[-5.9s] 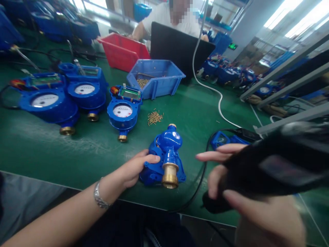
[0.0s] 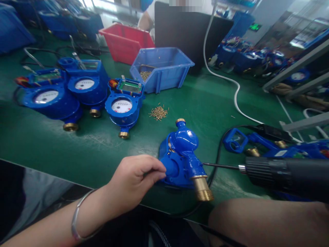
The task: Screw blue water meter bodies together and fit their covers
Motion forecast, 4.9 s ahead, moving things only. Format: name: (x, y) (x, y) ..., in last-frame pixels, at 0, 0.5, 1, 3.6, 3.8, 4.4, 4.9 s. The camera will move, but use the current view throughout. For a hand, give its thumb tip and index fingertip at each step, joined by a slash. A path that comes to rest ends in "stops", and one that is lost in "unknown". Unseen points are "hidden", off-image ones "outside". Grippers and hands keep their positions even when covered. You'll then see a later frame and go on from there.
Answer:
blue water meter with brass fittings: (181, 159) (181, 161) (178, 160) (177, 152) (176, 152) (178, 154) (178, 158)
black electric screwdriver: hidden hidden (254, 137) (201, 163) (200, 163) (233, 164) (229, 144)
left hand: (163, 172)/(165, 177) (167, 174)/(168, 181) (164, 157)/(159, 146) (170, 159)/(170, 153) (170, 158)/(171, 153) (169, 158)/(169, 155) (166, 155)/(160, 147)

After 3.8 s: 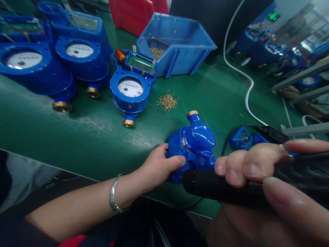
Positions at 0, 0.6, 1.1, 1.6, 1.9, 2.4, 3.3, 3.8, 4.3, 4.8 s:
blue water meter with brass fittings: (191, 150) (193, 152) (190, 155) (198, 146) (190, 145) (200, 178) (211, 181) (204, 175) (232, 211) (184, 166)
black electric screwdriver: (262, 184) (326, 196) (240, 144) (235, 156) stops
left hand: (187, 157)/(183, 149) (186, 157)/(181, 151) (182, 153)/(170, 141) (251, 230)/(232, 193) (223, 196)/(218, 185) (210, 165)/(208, 169) (237, 204)/(225, 191) (174, 206)/(188, 195) (200, 222)/(238, 230) (183, 151)/(180, 139)

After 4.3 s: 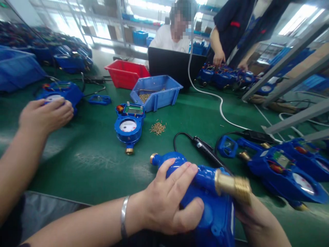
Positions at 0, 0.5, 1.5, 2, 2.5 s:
blue water meter with brass fittings: (203, 196) (173, 175) (120, 135) (115, 125) (107, 109)
left hand: (190, 218)/(205, 206) (166, 161)/(167, 154) unknown
right hand: (238, 181)/(206, 178) (181, 175)/(182, 158) (118, 131)/(134, 121) unknown

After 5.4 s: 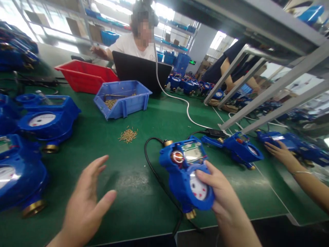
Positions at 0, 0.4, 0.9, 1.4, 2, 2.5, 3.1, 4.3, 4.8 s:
blue water meter with brass fittings: (189, 176) (138, 181) (136, 184) (136, 184) (132, 174) stops
blue meter cover with window: (194, 145) (194, 145) (194, 145) (193, 145) (185, 173) (177, 195) (173, 194) (169, 228) (157, 223)
left hand: (113, 183)/(104, 158) (137, 172)/(128, 148) (135, 173)/(127, 150) (134, 171)/(125, 149) (138, 178)/(144, 176) (171, 184)/(162, 182) (150, 195)/(163, 184) (151, 229)/(160, 221) (123, 219)/(136, 186)
right hand: (196, 173)/(194, 160) (143, 179)/(152, 165) (143, 161)/(148, 145) (188, 137)/(192, 134) (195, 167)/(186, 168) unknown

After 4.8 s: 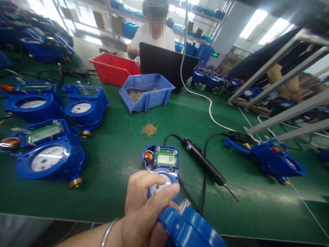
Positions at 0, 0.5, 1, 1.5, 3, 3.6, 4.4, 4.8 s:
blue water meter with brass fittings: (161, 172) (161, 181) (161, 180) (162, 181) (162, 180) (159, 174) (155, 183) (154, 181)
blue meter cover with window: (189, 226) (163, 153) (158, 155) (159, 157) (161, 158) (158, 204) (148, 213) (142, 211)
left hand: (166, 219)/(177, 188) (157, 174)/(152, 143) (158, 178)/(152, 146) (157, 179)/(151, 144) (158, 161)/(154, 149) (140, 178)/(146, 164) (145, 184)/(153, 182) (147, 182)/(155, 176)

